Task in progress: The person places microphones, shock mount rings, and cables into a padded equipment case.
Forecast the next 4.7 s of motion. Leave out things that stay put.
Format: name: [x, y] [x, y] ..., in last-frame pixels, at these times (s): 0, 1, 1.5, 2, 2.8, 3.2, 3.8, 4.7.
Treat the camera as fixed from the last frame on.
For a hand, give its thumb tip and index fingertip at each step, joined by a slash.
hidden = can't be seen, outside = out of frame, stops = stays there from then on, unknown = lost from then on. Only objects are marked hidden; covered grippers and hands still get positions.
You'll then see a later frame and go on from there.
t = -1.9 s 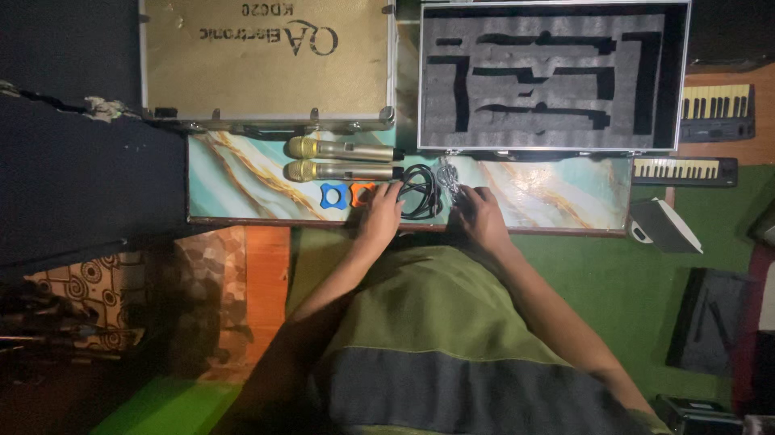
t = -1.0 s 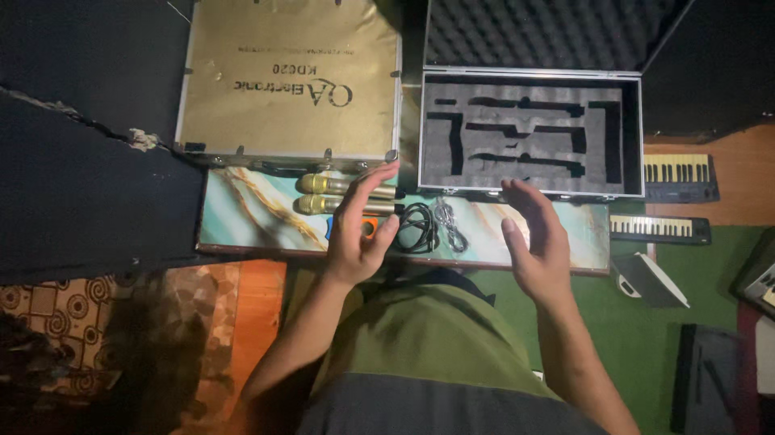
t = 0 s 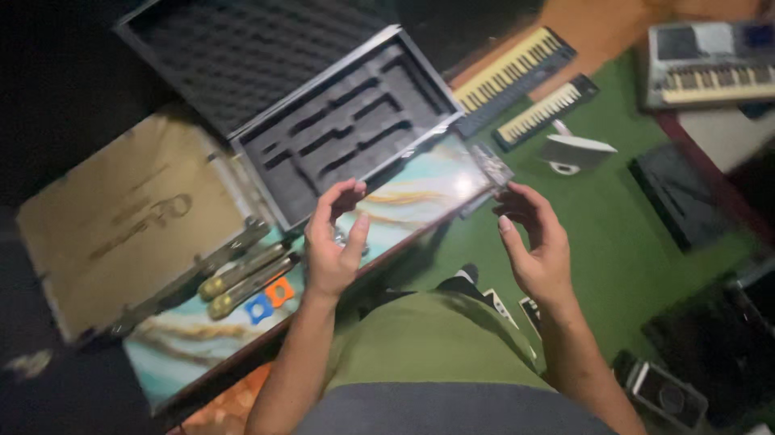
left hand: [363, 216]/[350, 182] [689, 164]/[704, 141] [774, 124]/outside outside outside outside outside outside
right hand: [502, 223]/[511, 186] outside outside outside outside outside outside outside

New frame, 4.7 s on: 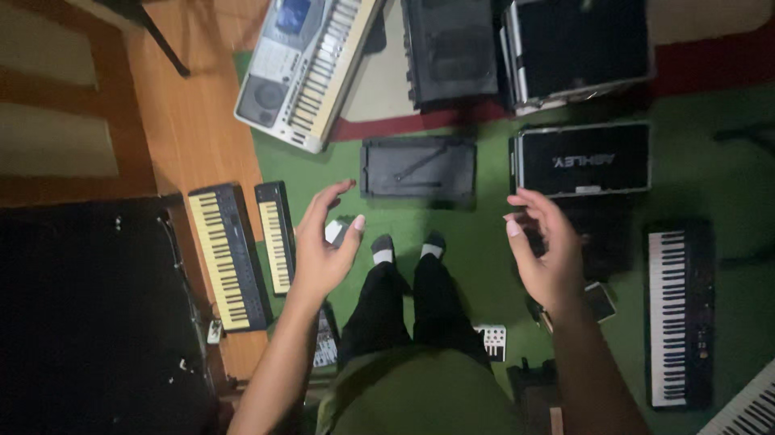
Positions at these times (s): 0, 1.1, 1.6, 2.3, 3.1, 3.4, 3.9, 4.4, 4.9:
thin black rod antenna: [420, 166] [420, 166] [420, 166] [420, 166] [418, 172] [377, 167] [313, 187] [280, 179] [327, 151]
thin black rod antenna: [419, 185] [419, 185] [419, 185] [419, 185] [429, 194] [408, 203] [388, 244] [344, 221] [354, 190]
left hand: [360, 220]/[346, 183] [385, 177]/[381, 163] [403, 197]/[402, 180] [413, 200]/[415, 189] [400, 214]/[402, 199] [377, 226]/[374, 217] [355, 272]/[357, 262] [333, 264]/[345, 258] [339, 225]/[341, 228]
right hand: [511, 225]/[520, 192] [458, 183]/[459, 170] [448, 206]/[451, 193] [451, 209]/[448, 200] [452, 217]/[453, 217] [443, 218]/[444, 221] [432, 246]/[431, 248] [417, 223]/[413, 222] [420, 212]/[422, 197]

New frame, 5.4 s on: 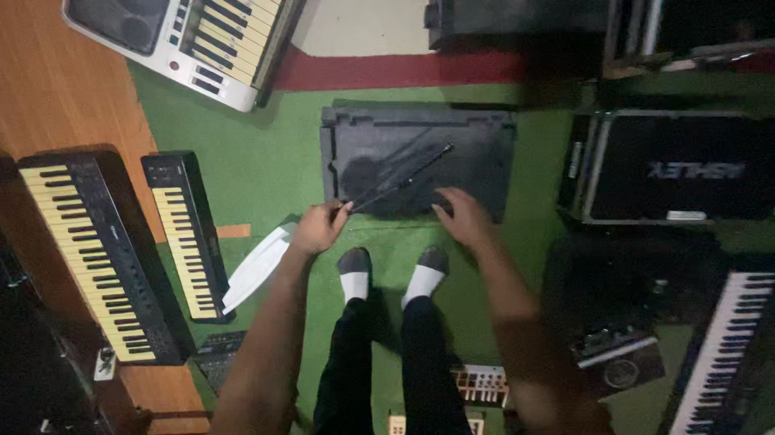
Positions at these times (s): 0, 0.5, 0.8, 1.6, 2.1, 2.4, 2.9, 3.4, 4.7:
thin black rod antenna: [378, 191] [369, 183] [364, 168] [281, 363] hidden hidden hidden hidden hidden
thin black rod antenna: [378, 197] [382, 209] [388, 196] [352, 241] [325, 390] hidden hidden hidden hidden
thin black rod antenna: [419, 170] [419, 170] [427, 182] [422, 305] hidden hidden hidden hidden hidden
left hand: [349, 205]/[342, 209] [358, 220]/[352, 226] [356, 206]/[352, 213] [322, 304]/[328, 300] outside unknown
right hand: [435, 205]/[438, 187] [446, 201]/[431, 182] [446, 194]/[444, 185] [431, 296]/[436, 275] outside unknown

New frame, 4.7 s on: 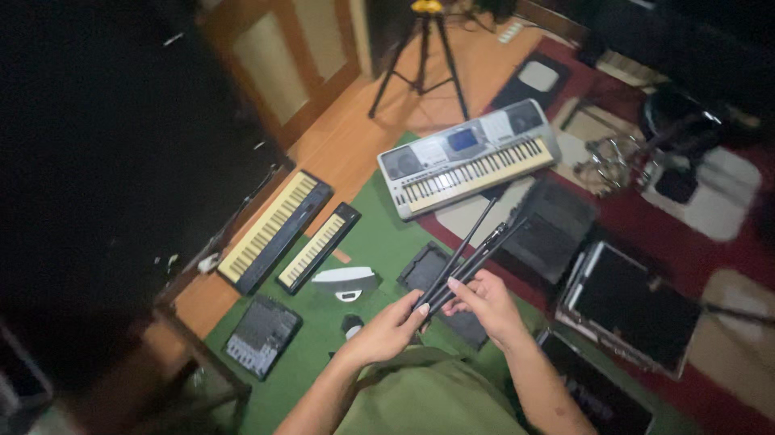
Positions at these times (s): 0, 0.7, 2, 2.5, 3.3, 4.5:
thin black rod antenna: [458, 256] [332, 354] outside outside outside outside
thin black rod antenna: [464, 266] [334, 365] outside outside outside outside
thin black rod antenna: [477, 265] [344, 355] outside outside outside outside
left hand: [425, 311]/[427, 315] [313, 423]/[321, 419] outside outside outside outside
right hand: [455, 284]/[451, 283] [331, 351]/[325, 350] outside outside outside outside

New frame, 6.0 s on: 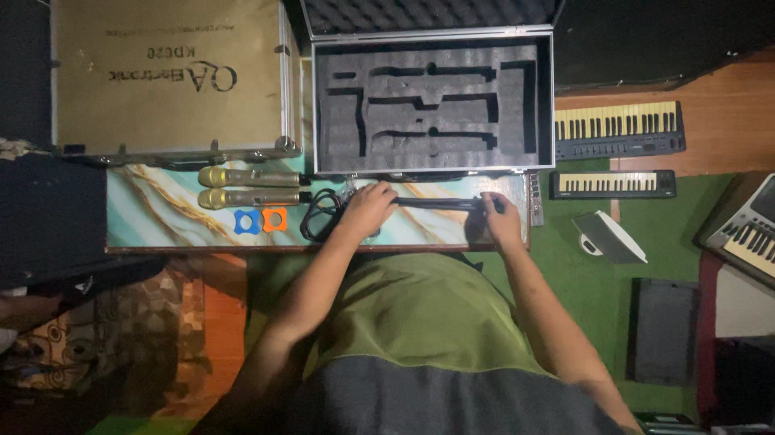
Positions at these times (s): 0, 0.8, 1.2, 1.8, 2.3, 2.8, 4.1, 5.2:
thin black rod antenna: [436, 202] [424, 186] [424, 187] hidden hidden hidden hidden hidden
thin black rod antenna: [436, 204] [424, 190] stops
thin black rod antenna: [436, 207] [424, 194] stops
left hand: [394, 208]/[393, 198] [392, 201]/[388, 183] [396, 202]/[388, 181] [392, 205]/[380, 183] [388, 207]/[373, 183] [374, 203]/[356, 161] [309, 379]/[253, 365] outside
right hand: [485, 197]/[485, 195] [469, 206]/[466, 182] [472, 206]/[465, 181] [471, 206]/[478, 179] [471, 211]/[483, 181] [491, 193]/[504, 155] [431, 254]/[408, 218] [246, 375]/[229, 354]

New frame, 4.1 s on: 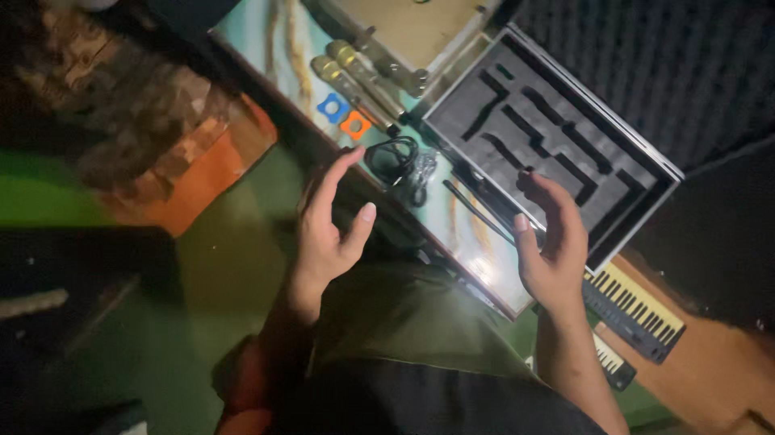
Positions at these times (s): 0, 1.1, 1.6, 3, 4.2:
gold and silver wireless microphone: [354, 95] [354, 95] [354, 95] [344, 104] [356, 80]
left hand: [371, 204]/[352, 154] [154, 187]/[142, 160] [201, 129]/[193, 102] [297, 64]/[311, 41] [291, 6]/outside
right hand: [519, 219]/[536, 177] [290, 176]/[296, 151] [325, 136]/[334, 113] [351, 110]/[365, 99] [356, 77]/[375, 64]

